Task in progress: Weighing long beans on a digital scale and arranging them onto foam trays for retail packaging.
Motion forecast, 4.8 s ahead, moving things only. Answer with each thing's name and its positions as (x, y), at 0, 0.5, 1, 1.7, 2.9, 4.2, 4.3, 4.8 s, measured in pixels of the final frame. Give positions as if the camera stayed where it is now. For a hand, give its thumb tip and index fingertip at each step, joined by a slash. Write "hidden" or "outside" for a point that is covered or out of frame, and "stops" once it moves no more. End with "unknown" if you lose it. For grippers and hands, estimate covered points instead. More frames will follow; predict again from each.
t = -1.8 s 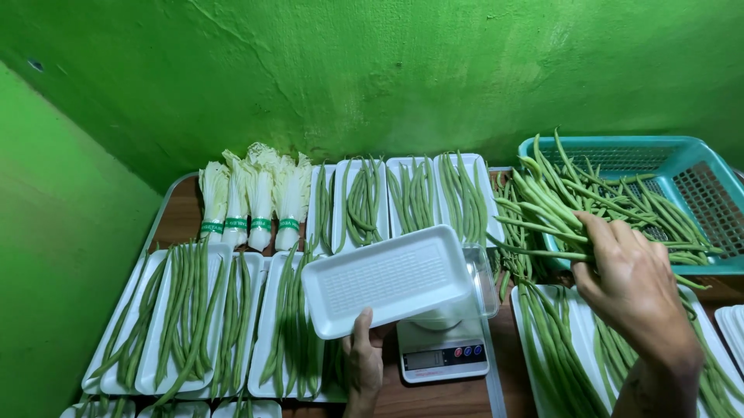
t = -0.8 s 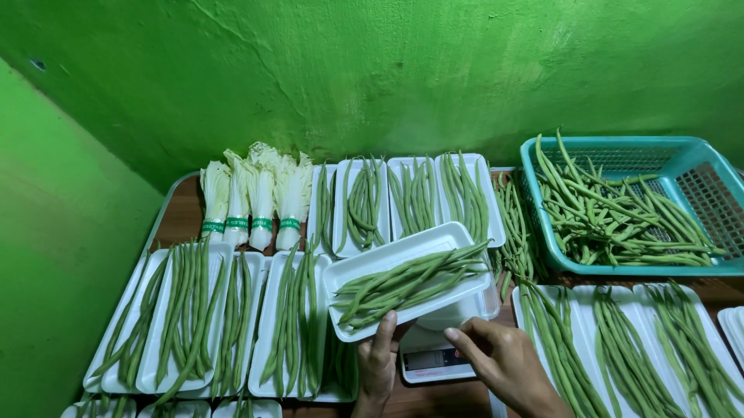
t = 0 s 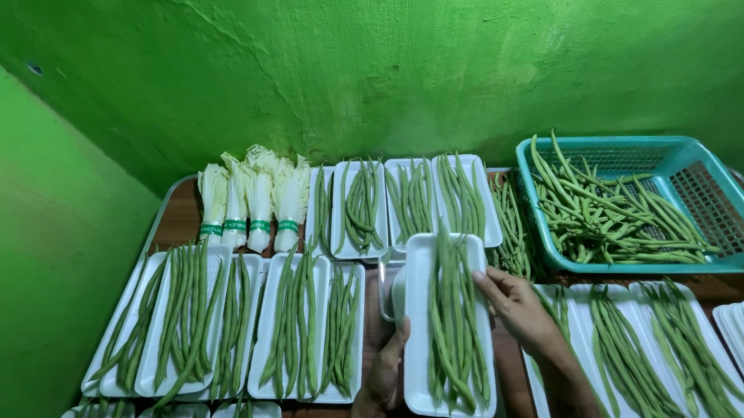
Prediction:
white foam tray: (449, 325) (424, 306) (425, 309) (421, 307) (423, 308) (428, 310) (428, 310) (423, 308)
handful of long beans: (455, 323) (426, 294) (427, 297) (425, 297) (429, 297) (433, 302) (433, 301) (431, 288)
left hand: (405, 320)/(430, 307) (406, 318)/(422, 321) (404, 318)/(420, 305) (403, 316)/(417, 307) (413, 322)/(420, 308) (411, 316)/(429, 305) (409, 319)/(424, 298) (406, 318)/(421, 302)
right hand: (477, 277)/(464, 292) (436, 364)/(431, 333) (420, 365)/(426, 338) (417, 360)/(426, 346) (437, 340)/(447, 344) (414, 342)/(432, 331) (412, 341)/(430, 333) (432, 329)/(443, 316)

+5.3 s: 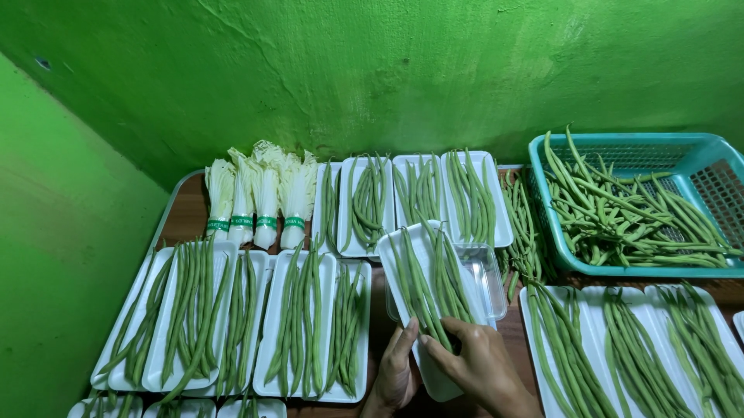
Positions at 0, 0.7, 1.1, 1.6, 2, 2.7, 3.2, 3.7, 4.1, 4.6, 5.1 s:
white foam tray: (432, 309) (427, 307) (426, 307) (425, 306) (425, 306) (423, 306) (425, 308) (427, 309) (433, 310) (442, 316) (463, 332)
handful of long beans: (435, 294) (431, 295) (430, 297) (438, 297) (430, 297) (426, 296) (425, 297) (427, 305) (435, 310) (442, 316) (458, 328)
left hand: (413, 319)/(429, 303) (408, 314)/(419, 300) (408, 317)/(425, 302) (411, 317)/(416, 304) (410, 319)/(419, 302) (410, 319)/(421, 310) (413, 319)/(423, 309) (416, 320)/(425, 304) (418, 321)/(428, 305) (427, 325)/(438, 306) (444, 337)/(452, 320)
right hand: (426, 340)/(437, 340) (427, 349)/(439, 336) (427, 349)/(436, 328) (450, 336)/(459, 319) (430, 350)/(440, 329) (426, 342)/(434, 310) (428, 342)/(432, 311) (447, 325)/(443, 300) (468, 318)/(463, 304) (462, 314)/(463, 282) (459, 305)/(476, 294)

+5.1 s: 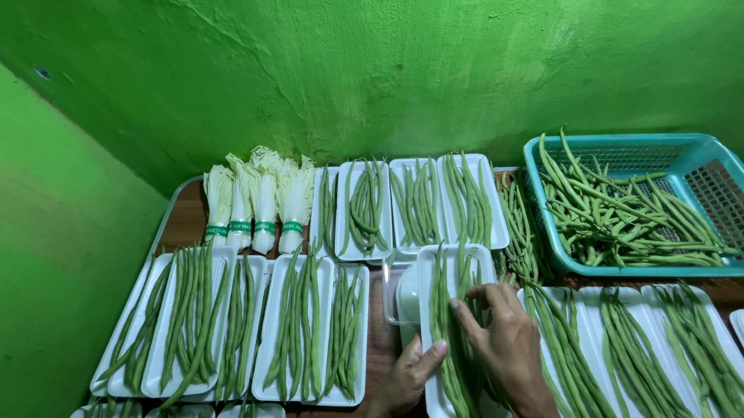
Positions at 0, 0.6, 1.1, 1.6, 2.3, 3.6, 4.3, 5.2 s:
white foam tray: (462, 334) (462, 336) (458, 334) (439, 317) (443, 319) (434, 316) (333, 308) (259, 316)
handful of long beans: (457, 331) (458, 332) (455, 332) (439, 316) (442, 319) (435, 316) (332, 308) (261, 316)
left hand: (443, 339)/(451, 323) (444, 339)/(449, 316) (438, 337)/(447, 319) (421, 326)/(430, 314) (424, 328)/(435, 314) (401, 317)/(411, 308) (223, 367)/(202, 357) (200, 383)/(168, 384)
right hand: (457, 308)/(474, 296) (456, 310)/(463, 286) (468, 302)/(468, 281) (469, 324)/(470, 302) (471, 310)/(471, 295) (472, 326)/(473, 303) (370, 348)/(363, 336) (288, 353)/(294, 338)

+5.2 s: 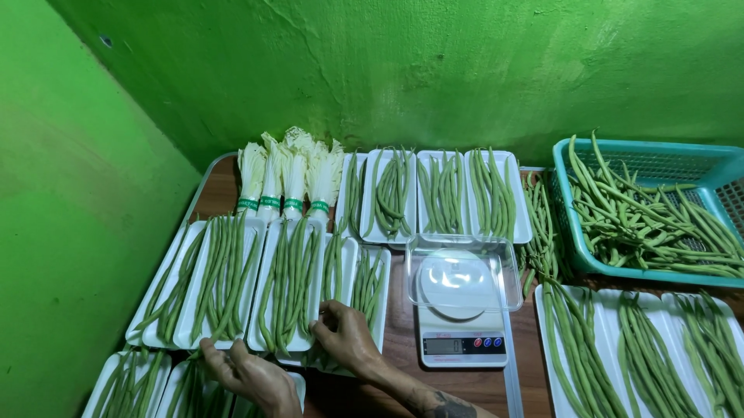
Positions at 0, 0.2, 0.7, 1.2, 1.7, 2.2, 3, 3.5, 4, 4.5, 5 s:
left hand: (231, 340)/(201, 338) (226, 341)/(194, 339) (232, 340)/(196, 336) (237, 339)/(203, 332) (230, 338)/(197, 335) (232, 339)/(200, 332) (412, 293)/(389, 264) (406, 296)/(394, 261) (416, 289)/(396, 255) stops
right hand: (312, 323)/(317, 310) (309, 322)/(314, 314) (304, 323)/(311, 305) (306, 326)/(314, 298) (302, 333)/(309, 303) (309, 328)/(315, 295) (531, 277)/(541, 254) (520, 290)/(519, 272) (636, 249)/(653, 199) (638, 240)/(646, 205) (589, 273)/(600, 238)

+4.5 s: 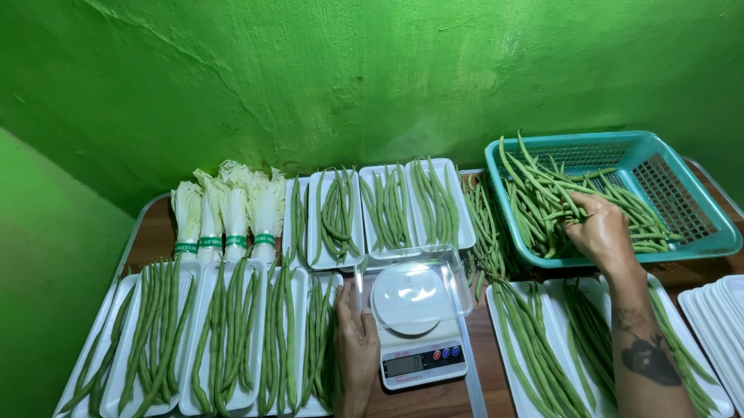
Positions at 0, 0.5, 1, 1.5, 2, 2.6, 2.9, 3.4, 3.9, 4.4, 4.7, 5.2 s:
short green bean: hidden hidden hidden hidden hidden (405, 324) (400, 322) (424, 279) (419, 286) stops
long curved green bean: hidden hidden hidden hidden hidden hidden hidden hidden hidden (463, 325) (418, 348) (430, 334)
left hand: (366, 311)/(344, 280) (365, 313)/(345, 281) (363, 312)/(346, 283) (365, 313)/(349, 285) (362, 314)/(349, 286) (394, 316)/(406, 306) (401, 319)/(404, 308) (351, 313)/(350, 300) (353, 316)/(356, 303) (399, 327)/(414, 316) (425, 333)/(432, 327) (432, 346)/(445, 335)
right hand: (568, 229)/(570, 195) (530, 267)/(535, 231) (527, 230)/(530, 215) (510, 259)/(515, 251) (537, 258)/(531, 242) (451, 350)/(440, 333) (440, 354)/(437, 331) (461, 304)/(463, 280) (534, 229)/(532, 217) (497, 283)/(483, 291) (425, 324)/(421, 316) (471, 281)/(465, 288)

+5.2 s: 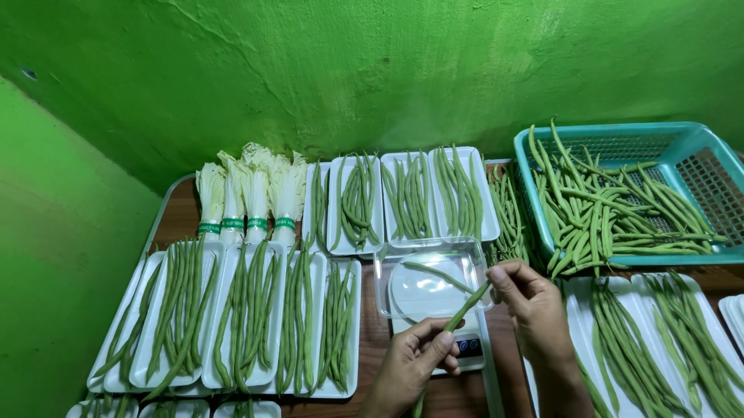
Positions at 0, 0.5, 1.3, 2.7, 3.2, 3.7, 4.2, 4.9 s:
long curved green bean: (450, 326) (428, 306) (449, 273) stops
long slender green bean: hidden hidden hidden (564, 249) (589, 253) (456, 316) (439, 285) (441, 295)
left hand: (451, 338)/(464, 328) (414, 318)/(422, 301) (372, 307)/(357, 288) (361, 309)/(347, 285) (357, 308)/(343, 282) (448, 338)/(456, 329) (378, 308)/(380, 292) (377, 309)/(378, 294)
right hand: (494, 275)/(488, 281) (485, 317)/(471, 281) (515, 322)/(520, 329) (553, 290)/(549, 259) (659, 233)/(669, 224) (470, 296)/(467, 300) (502, 288)/(498, 264) (574, 303)/(587, 306)

